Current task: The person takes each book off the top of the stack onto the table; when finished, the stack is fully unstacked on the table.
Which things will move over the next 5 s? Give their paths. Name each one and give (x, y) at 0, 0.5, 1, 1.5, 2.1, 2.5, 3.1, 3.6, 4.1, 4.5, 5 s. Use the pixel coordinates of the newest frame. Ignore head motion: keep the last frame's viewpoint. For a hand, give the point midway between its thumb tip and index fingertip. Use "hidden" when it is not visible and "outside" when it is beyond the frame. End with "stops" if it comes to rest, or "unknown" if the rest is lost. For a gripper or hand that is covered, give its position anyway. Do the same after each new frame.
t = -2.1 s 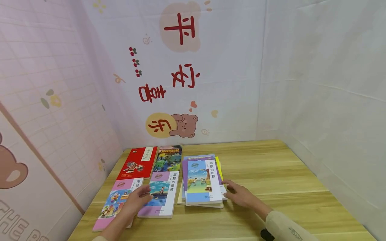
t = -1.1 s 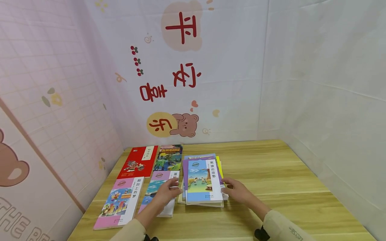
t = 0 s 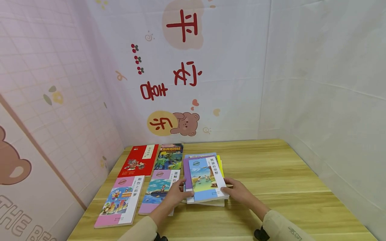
light blue book with white title strip: (207, 178) (208, 178) (209, 178) (212, 178) (218, 172) (227, 162) (239, 154) (238, 155) (234, 153) stops
right hand: (221, 186) (223, 185) (225, 186) (229, 183) (235, 176) (243, 168) (254, 160) (251, 160) (247, 157) (249, 154) (234, 159)

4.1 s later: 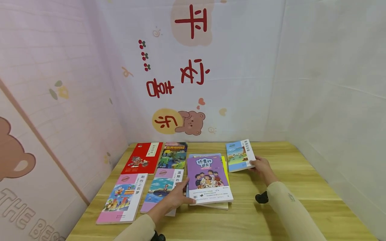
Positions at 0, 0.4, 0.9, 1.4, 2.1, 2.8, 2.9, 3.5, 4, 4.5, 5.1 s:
right hand: (253, 160) (255, 157) (240, 162) (231, 179) (228, 186) (230, 186) (229, 186) (229, 187) stops

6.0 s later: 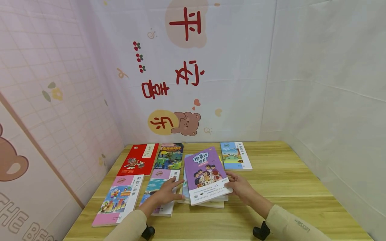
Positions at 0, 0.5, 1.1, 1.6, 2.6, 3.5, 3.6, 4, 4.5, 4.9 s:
purple book with cartoon family: (207, 175) (215, 166) (228, 159) (240, 155) (269, 154) (263, 156) stops
right hand: (224, 179) (232, 171) (246, 166) (258, 162) (289, 159) (281, 155) unknown

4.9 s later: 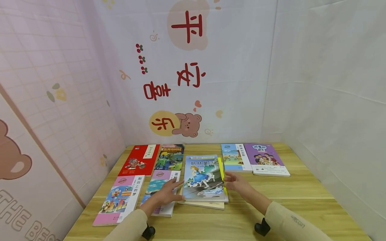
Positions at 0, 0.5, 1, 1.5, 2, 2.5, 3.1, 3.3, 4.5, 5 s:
fairy tale book with girl in blue dress: (203, 177) (203, 177) (204, 177) (202, 175) (204, 175) (218, 174) (232, 177) (237, 179) (254, 199) (250, 202)
right hand: (225, 181) (225, 182) (224, 179) (220, 177) (221, 179) (237, 177) (252, 181) (257, 183) (278, 207) (275, 200)

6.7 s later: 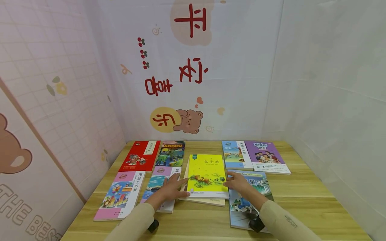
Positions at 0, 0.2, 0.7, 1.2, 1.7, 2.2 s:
bright yellow book: (207, 175) (207, 175) (208, 174) (207, 173) (209, 173) (219, 173)
right hand: (226, 180) (226, 180) (226, 176) (221, 174) (225, 174) (237, 173)

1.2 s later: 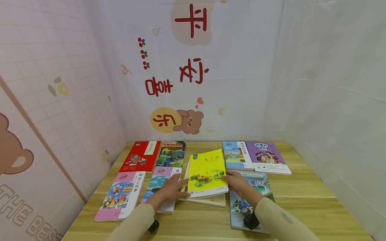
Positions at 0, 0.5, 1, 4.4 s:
bright yellow book: (207, 173) (210, 174) (219, 173) (300, 204)
right hand: (222, 175) (225, 175) (237, 174) (326, 204)

